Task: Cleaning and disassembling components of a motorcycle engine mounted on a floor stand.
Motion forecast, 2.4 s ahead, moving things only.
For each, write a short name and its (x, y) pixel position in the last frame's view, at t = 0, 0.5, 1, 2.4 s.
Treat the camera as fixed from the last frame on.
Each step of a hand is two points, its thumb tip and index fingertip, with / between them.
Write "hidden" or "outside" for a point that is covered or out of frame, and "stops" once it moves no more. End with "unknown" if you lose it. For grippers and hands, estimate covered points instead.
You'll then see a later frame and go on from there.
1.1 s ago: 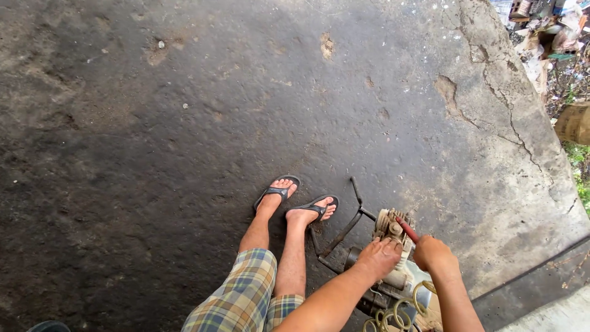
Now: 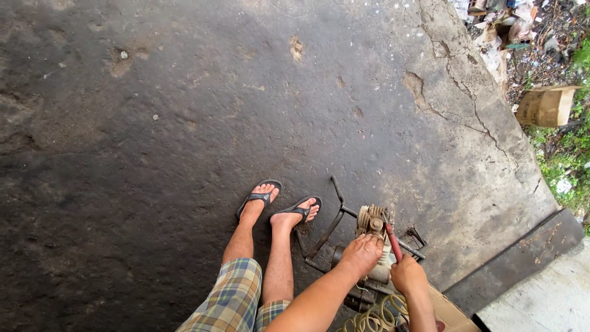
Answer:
red air blow gun with coiled hose: (395, 244) (385, 274) hidden (319, 321)
motorcycle engine on metal stand: (372, 258) (372, 258) (372, 258) (392, 288)
right hand: (393, 264)/(400, 261) (376, 292)/(384, 293) unknown

